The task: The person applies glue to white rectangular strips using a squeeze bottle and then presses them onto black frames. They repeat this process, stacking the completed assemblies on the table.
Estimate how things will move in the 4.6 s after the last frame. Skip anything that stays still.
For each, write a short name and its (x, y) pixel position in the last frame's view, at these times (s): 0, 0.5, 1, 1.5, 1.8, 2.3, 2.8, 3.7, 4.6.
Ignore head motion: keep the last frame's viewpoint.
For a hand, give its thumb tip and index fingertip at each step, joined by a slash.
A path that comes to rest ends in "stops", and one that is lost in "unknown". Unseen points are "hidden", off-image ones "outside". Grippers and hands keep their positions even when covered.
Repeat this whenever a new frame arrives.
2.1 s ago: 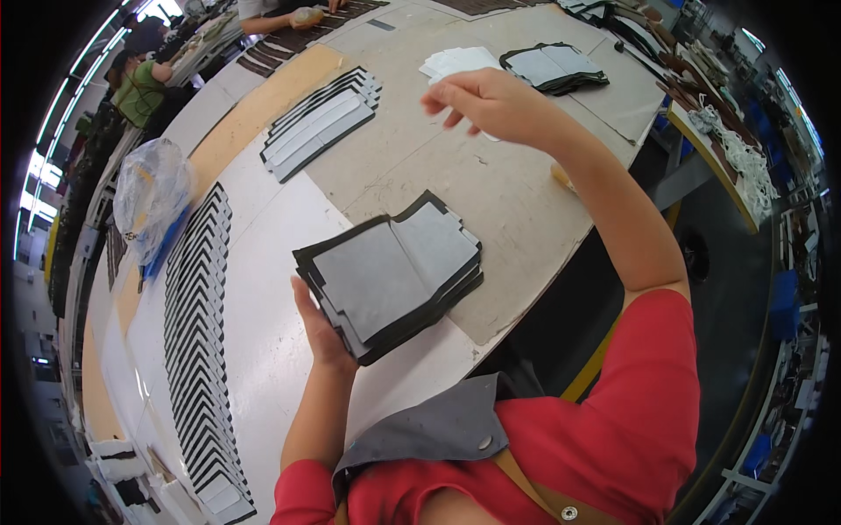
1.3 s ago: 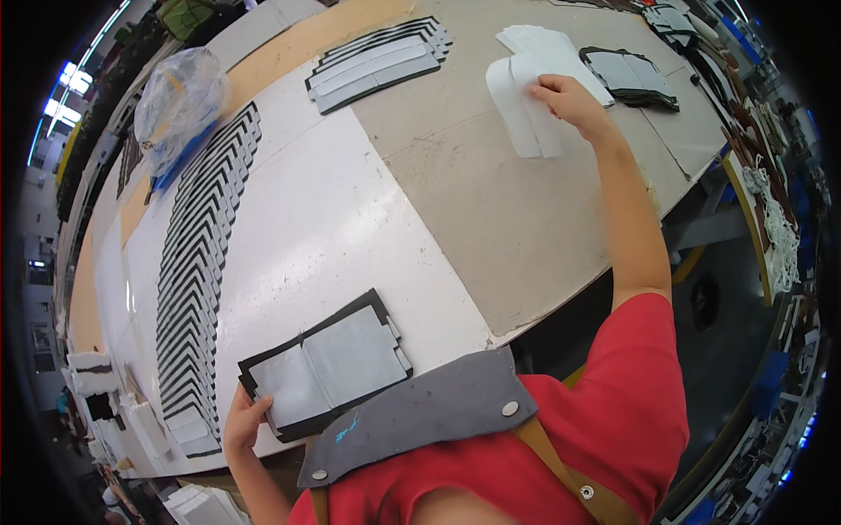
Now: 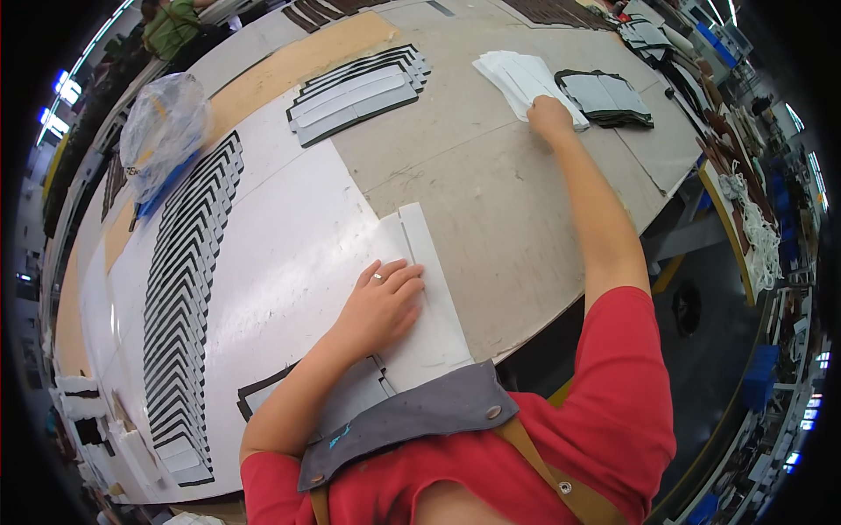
white slotted strip: (528, 87) (447, 194) (462, 238) (477, 265) (457, 273) stops
white slotted strip: hidden (469, 182) (612, 157) (514, 209) (529, 235) stops
glue squeeze bottle: (612, 230) (612, 230) (612, 230) (612, 230) (612, 230) (612, 230) (600, 213) (394, 208) (448, 249)
left hand: (414, 308)/(419, 287) (456, 214)/(463, 218) (442, 244)/(436, 229) (465, 271)/(437, 226) (409, 261)/(407, 249) (472, 283)/(469, 273) (383, 264)/(383, 255) (390, 274)/(386, 262) (390, 272)/(383, 260)
right hand: (533, 113)/(535, 113) (471, 219)/(467, 221) (637, 184)/(637, 170) (512, 254)/(514, 236) (595, 192)/(601, 179) (493, 149)/(487, 126) (597, 209)/(621, 201) (445, 152)/(447, 144) (473, 230)/(473, 215)

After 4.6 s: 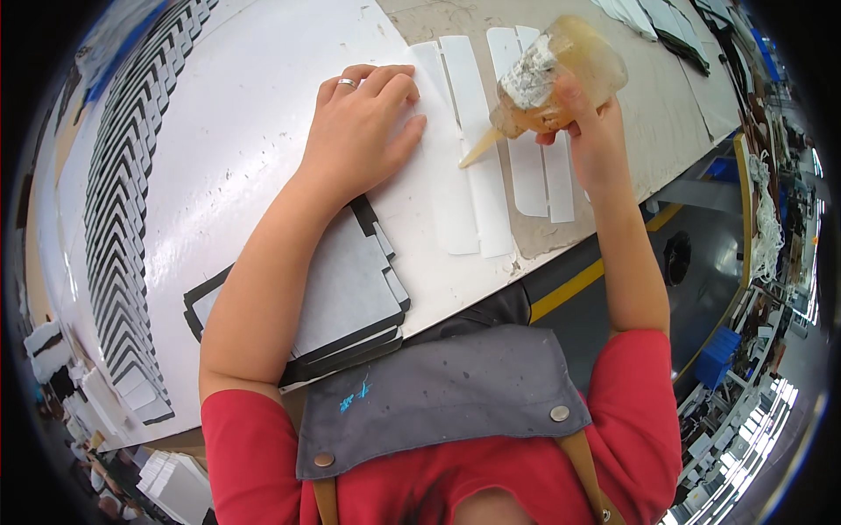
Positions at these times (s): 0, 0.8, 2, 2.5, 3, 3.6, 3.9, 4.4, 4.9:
glue squeeze bottle: (559, 76) (538, 0) (595, 225) (604, 51) (563, 11) (603, 72) (616, 130) (669, 63) (625, 18)
left hand: (412, 119)/(405, 101) (408, 120)/(404, 103) (407, 113)/(404, 96) (409, 118)/(409, 96) (408, 121)/(411, 98) (407, 119)/(409, 96) (404, 119)/(413, 96) (406, 105)/(411, 94) (495, 153)/(502, 127)
right hand: (562, 77)/(545, 68) outside (558, 297)/(577, 148) (601, 30)/(590, 9) outside (591, 61)/(573, 54) (596, 129)/(580, 109) (651, 38)/(627, 28) outside

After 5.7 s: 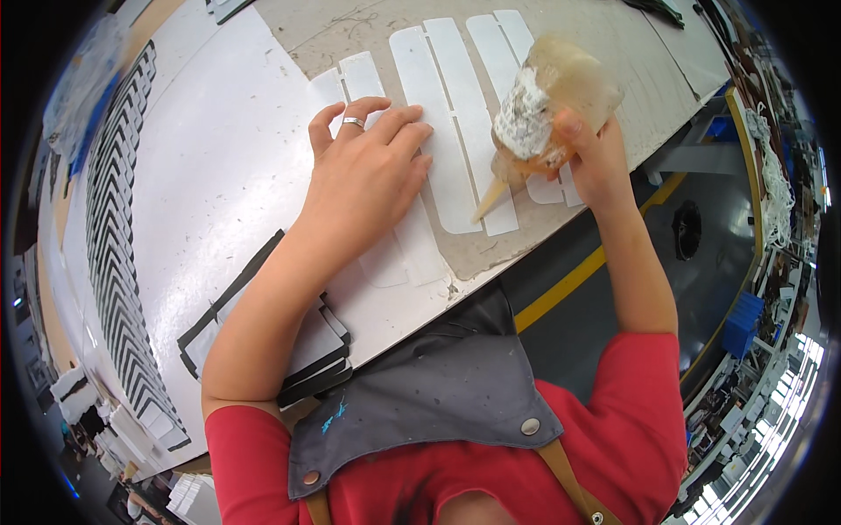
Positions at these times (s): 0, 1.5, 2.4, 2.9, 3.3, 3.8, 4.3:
glue squeeze bottle: (552, 105) (595, 168) outside (558, 11) (589, 71) (639, 50) outside
left hand: (415, 160)/(420, 134) (411, 154)/(419, 132) (415, 162)/(427, 140) (417, 164)/(429, 136) (417, 162)/(424, 136) (428, 139)/(418, 121) (498, 159)/(504, 128)
right hand: (563, 106)/(540, 93) (559, 240)/(585, 108) outside outside (597, 76)/(583, 60) (653, 51)/(624, 31) outside

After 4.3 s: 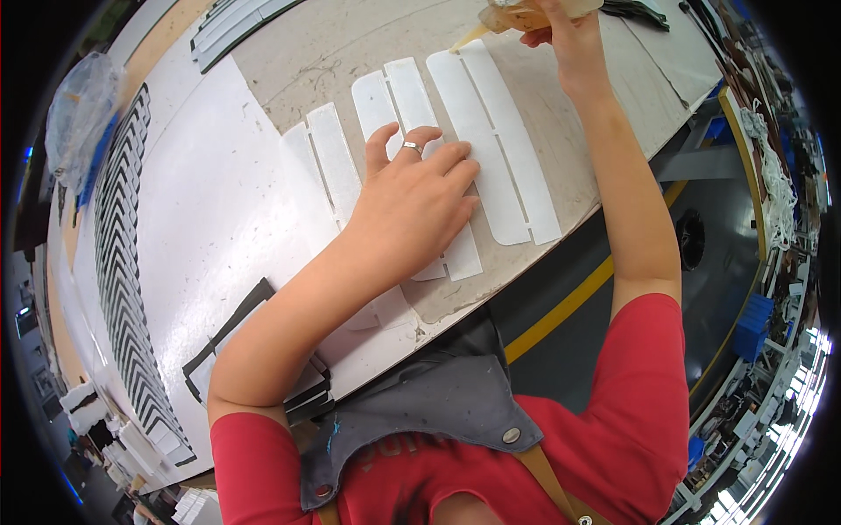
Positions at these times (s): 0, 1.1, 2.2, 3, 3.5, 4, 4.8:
glue squeeze bottle: (536, 13) (634, 99) (590, 73) (683, 150) (548, 19) (584, 31) (664, 160)
left hand: (464, 199)/(469, 167) (459, 189)/(463, 166) (459, 190)/(464, 168) (458, 187)/(462, 166) (460, 191)/(465, 168) (459, 190)/(465, 167) (465, 172)/(462, 159)
right hand: outside (649, 105)/(619, 82) (599, 73)/(583, 58) (664, 177)/(679, 123) outside (577, 16)/(575, 8) (696, 159)/(655, 126)

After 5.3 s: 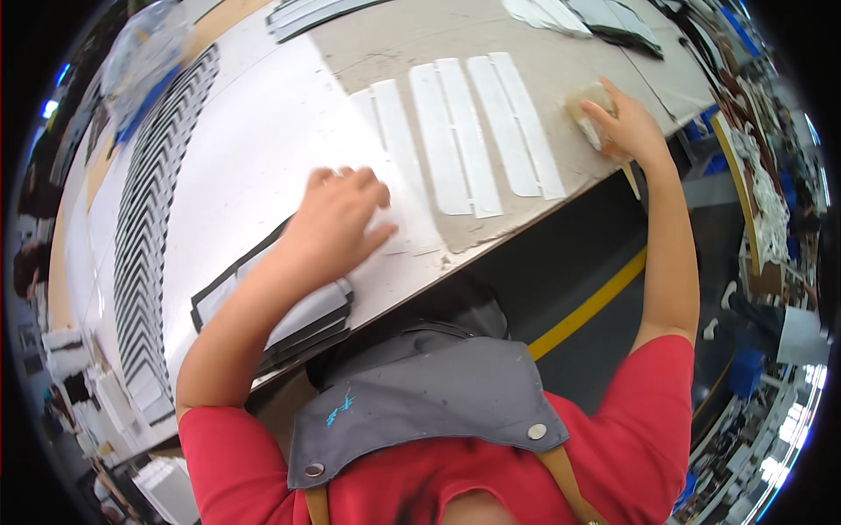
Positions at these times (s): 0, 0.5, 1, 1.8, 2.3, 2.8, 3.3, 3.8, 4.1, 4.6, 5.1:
white slotted strip: (394, 157) (385, 151) (242, 221) (273, 296) (273, 298) (272, 297) (264, 297) stops
left hand: (386, 221)/(378, 205) (363, 206)/(361, 199) (190, 303)/(184, 271) (235, 350)/(221, 325) (237, 349)/(224, 322) (236, 350)/(225, 320) (229, 349)/(221, 324) (268, 321)/(268, 299) (269, 320)/(264, 302) (269, 320)/(260, 304) (267, 316)/(260, 309)
right hand: (585, 103)/(603, 79) (527, 118)/(533, 88) (337, 150)/(353, 120) (353, 277)/(334, 252) (353, 274)/(332, 254) (353, 276)/(331, 251) (340, 266)/(323, 246) (269, 266)/(262, 253) (272, 269)/(262, 258) stops

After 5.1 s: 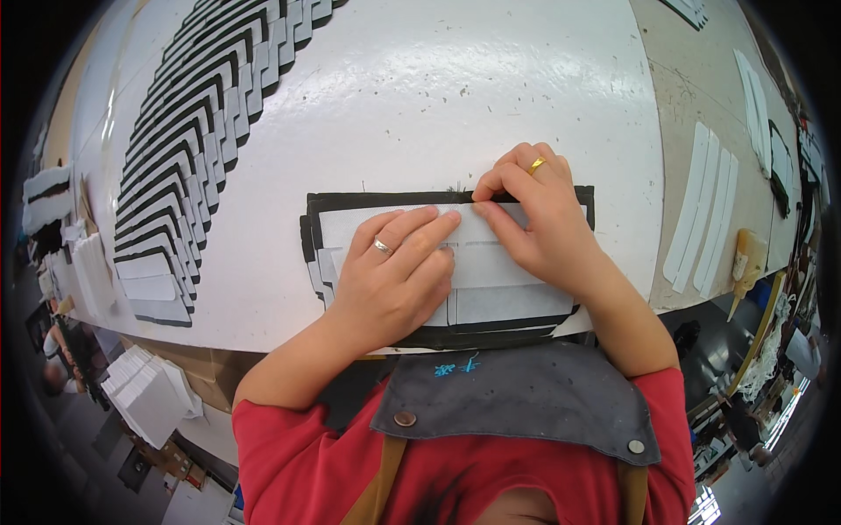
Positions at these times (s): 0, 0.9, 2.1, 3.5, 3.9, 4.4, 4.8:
black-edged gray panel: (455, 262) (446, 274) outside outside stops
white slotted strip: (457, 244) (447, 266) outside outside stops
white slotted strip: (692, 205) (692, 205) (692, 205) (692, 205) (689, 214) (797, 178) (582, 222)
left hand: (435, 263)/(442, 258) (318, 246)/(282, 196) outside outside (474, 78)/(473, 57) (433, 220)/(439, 172) (405, 213)/(410, 189)
right hand: (486, 206)/(489, 203) (539, 238)/(538, 209) outside (700, 8)/(697, 8) (681, 142)/(680, 140) (761, 140)/(747, 126) (691, 184)/(663, 160)

